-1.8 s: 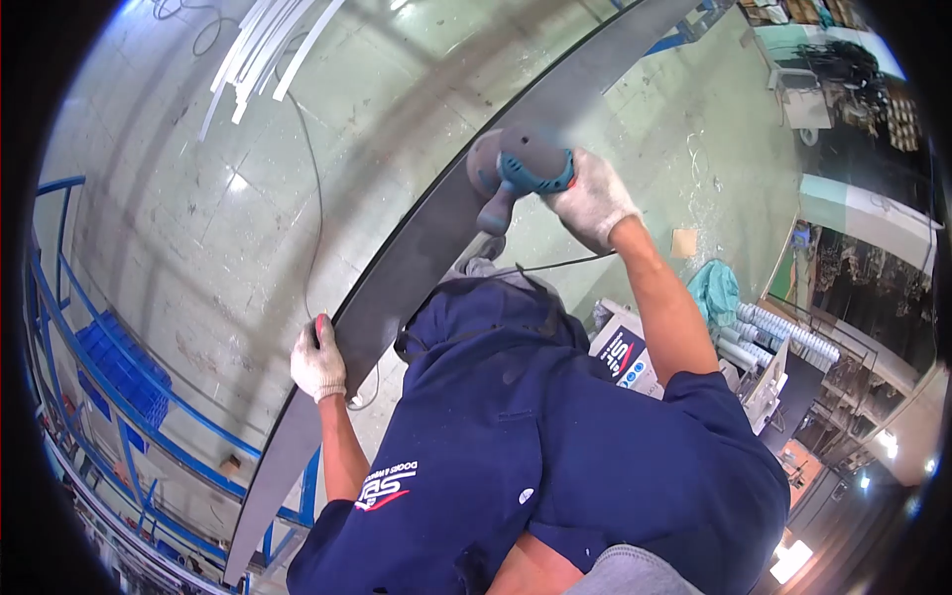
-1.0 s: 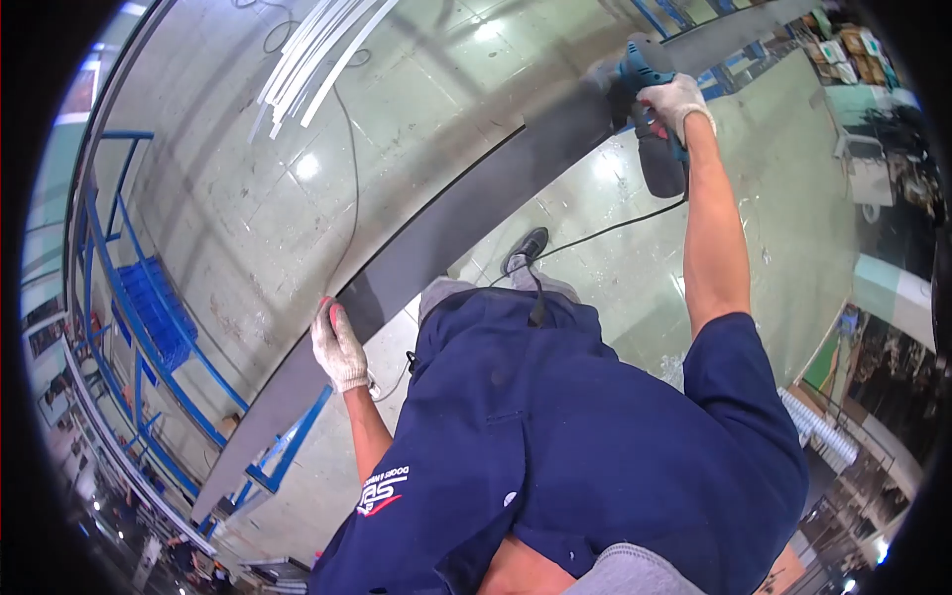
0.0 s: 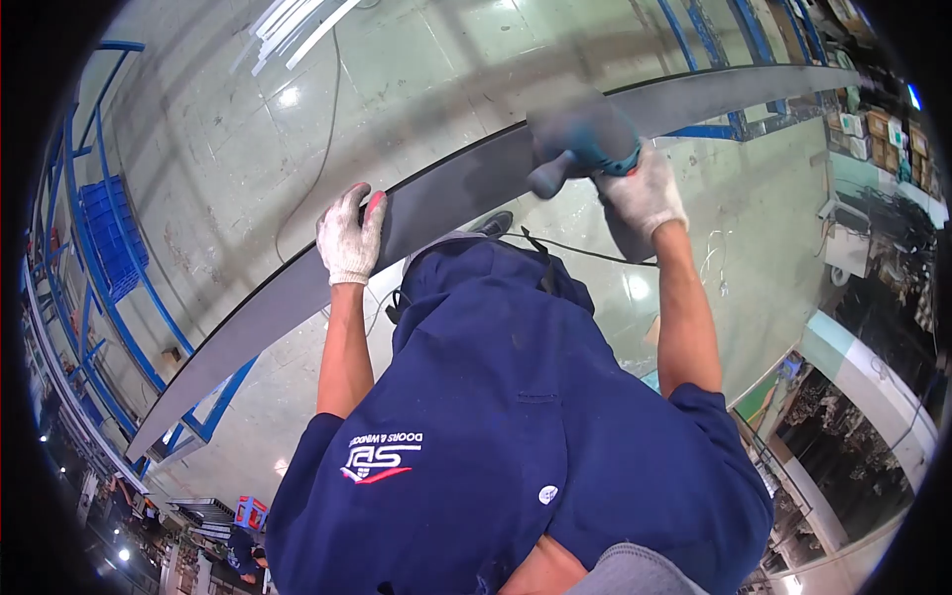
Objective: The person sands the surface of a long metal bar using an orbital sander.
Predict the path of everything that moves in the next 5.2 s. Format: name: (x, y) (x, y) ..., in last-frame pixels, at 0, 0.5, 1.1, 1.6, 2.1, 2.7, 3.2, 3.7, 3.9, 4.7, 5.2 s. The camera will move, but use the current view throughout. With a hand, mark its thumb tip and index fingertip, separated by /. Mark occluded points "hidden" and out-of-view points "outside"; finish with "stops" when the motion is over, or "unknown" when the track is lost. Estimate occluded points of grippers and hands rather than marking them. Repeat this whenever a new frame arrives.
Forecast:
teal and grey orbital sander: (595, 152) (606, 153) (593, 153) (589, 151) (531, 180) (530, 179) (587, 140) (677, 152) (704, 125) stops
right hand: (600, 167)/(614, 152) (606, 173)/(616, 165) (591, 170)/(607, 163) (583, 175)/(600, 169) (542, 208)/(563, 189) (541, 206)/(563, 190) (576, 170)/(590, 163) (674, 167)/(680, 171) (709, 135)/(714, 142) (707, 134)/(709, 134) (704, 138)/(708, 136)

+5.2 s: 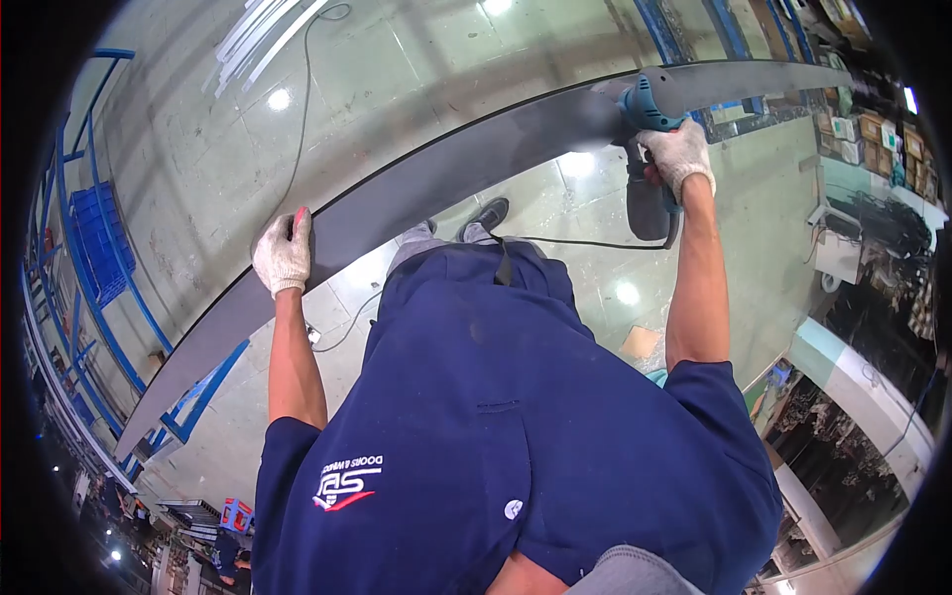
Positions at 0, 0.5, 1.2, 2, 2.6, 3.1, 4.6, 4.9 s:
teal and grey orbital sander: (643, 119) (644, 118) (627, 104) (542, 128) (503, 144) (586, 107) (726, 104) (695, 107)
left hand: (306, 209)/(294, 220) (306, 209)/(294, 221) (305, 208)/(288, 221) (307, 210)/(295, 219) (308, 210)/(295, 219) (307, 212)/(297, 225) (464, 138)/(442, 118) (539, 115)/(508, 103)
right hand: (639, 140)/(647, 138) (643, 136)/(651, 136) (628, 119)/(643, 114) (544, 156)/(563, 142) (510, 169)/(538, 147) (578, 134)/(593, 130) (728, 111)/(734, 116) (700, 119)/(705, 112)

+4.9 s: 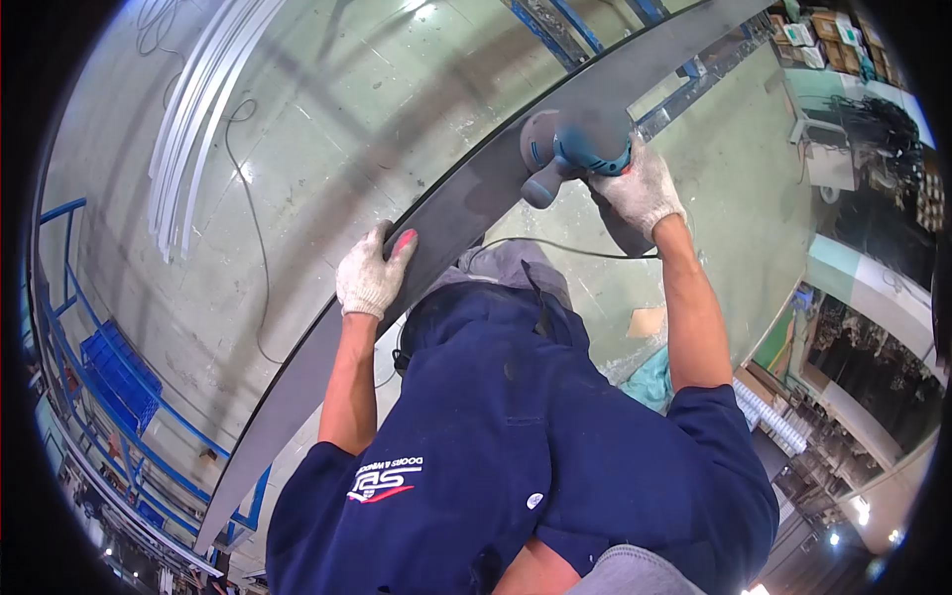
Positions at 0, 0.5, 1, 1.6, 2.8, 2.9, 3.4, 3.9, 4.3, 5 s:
teal and grey orbital sander: (586, 149) (628, 102) (630, 98) (619, 110) (546, 161) (583, 142) (526, 183) (551, 160) (618, 113) (618, 92)
right hand: (593, 166)/(603, 147) (630, 120)/(638, 122) (633, 121)/(641, 119) (619, 134)/(631, 124) (563, 187)/(574, 163) (593, 159)/(599, 140) (552, 208)/(565, 182) (564, 182)/(579, 164) (623, 129)/(627, 127) (626, 124)/(639, 117)

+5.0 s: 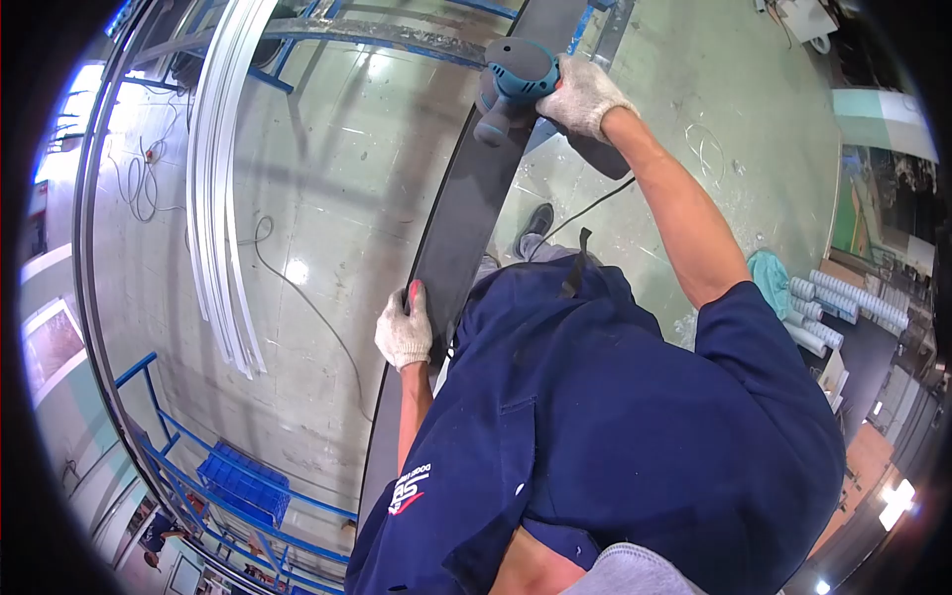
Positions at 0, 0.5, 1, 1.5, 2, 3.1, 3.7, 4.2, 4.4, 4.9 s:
teal and grey orbital sander: (521, 77) (482, 184) (577, 25) (552, 42) (561, 34) (587, 3) outside outside stops
left hand: (419, 283)/(406, 292) (419, 283)/(406, 293) (418, 285)/(402, 293) (412, 284)/(396, 299) (416, 283)/(394, 298) (494, 123)/(453, 121) (481, 127)/(453, 136) stops
right hand: (544, 102)/(556, 86) (528, 186)/(525, 166) (582, 34)/(590, 33) (579, 47)/(572, 32) (577, 38)/(572, 26) (598, 6)/outside outside outside stops

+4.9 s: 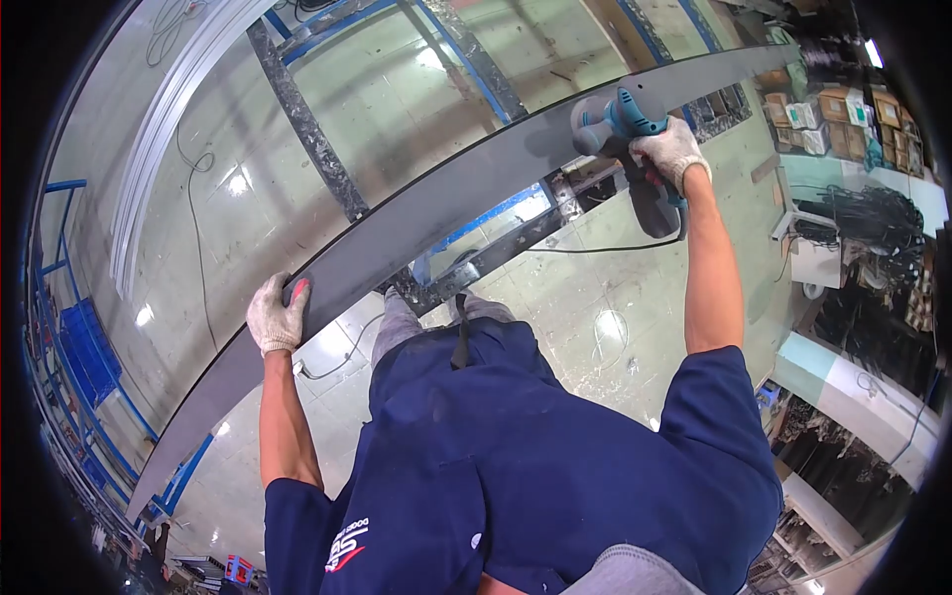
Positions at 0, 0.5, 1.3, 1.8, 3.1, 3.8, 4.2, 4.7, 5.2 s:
teal and grey orbital sander: (626, 123) (634, 116) (632, 119) (662, 102) (650, 125) (576, 239) (600, 248) (594, 266) (575, 271)
long dark grey metal bar: (437, 202) (437, 202) (437, 202) (437, 202) (437, 202) (437, 202) (481, 126) (446, 120) (395, 155)
left hand: (306, 283)/(286, 277) (304, 284)/(286, 276) (304, 284)/(286, 278) (301, 286)/(282, 280) (301, 282)/(285, 281) (348, 319)/(318, 267) (333, 321)/(315, 257) (300, 302)/(294, 260) (292, 298)/(300, 249)
right hand: (634, 141)/(641, 142) (636, 133)/(644, 137) (634, 139)/(642, 137) (661, 119)/(666, 126) (651, 145)/(656, 147) (577, 280)/(587, 252) (586, 285)/(595, 271) (576, 296)/(585, 283) (560, 298)/(575, 287)

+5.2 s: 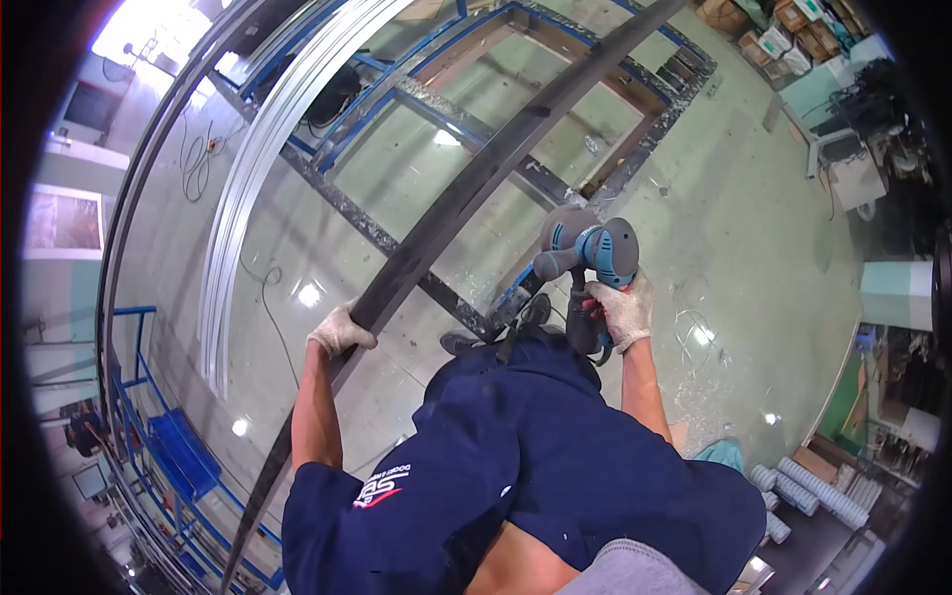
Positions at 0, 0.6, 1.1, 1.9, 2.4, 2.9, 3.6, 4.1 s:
teal and grey orbital sander: (595, 256) (578, 260) (638, 234) (639, 232) (710, 212) (772, 178) (797, 138) (804, 60)
long dark grey metal bar: (439, 226) (415, 253) (393, 285) (294, 254) stops
left hand: (374, 345)/(375, 309) (375, 333)/(350, 293) (380, 330)/(348, 294) (605, 496)/(606, 502) (565, 466)/(548, 468) (616, 462)/(611, 467) (692, 305)/(667, 315) (671, 241)/(660, 256)
right hand: (590, 282)/(601, 270) (575, 287)/(587, 275) (630, 263)/(643, 249) (664, 244)/(645, 235) (727, 232)/(704, 216) (797, 209)/(777, 190) (808, 150)/(799, 136) (797, 75)/(782, 62)

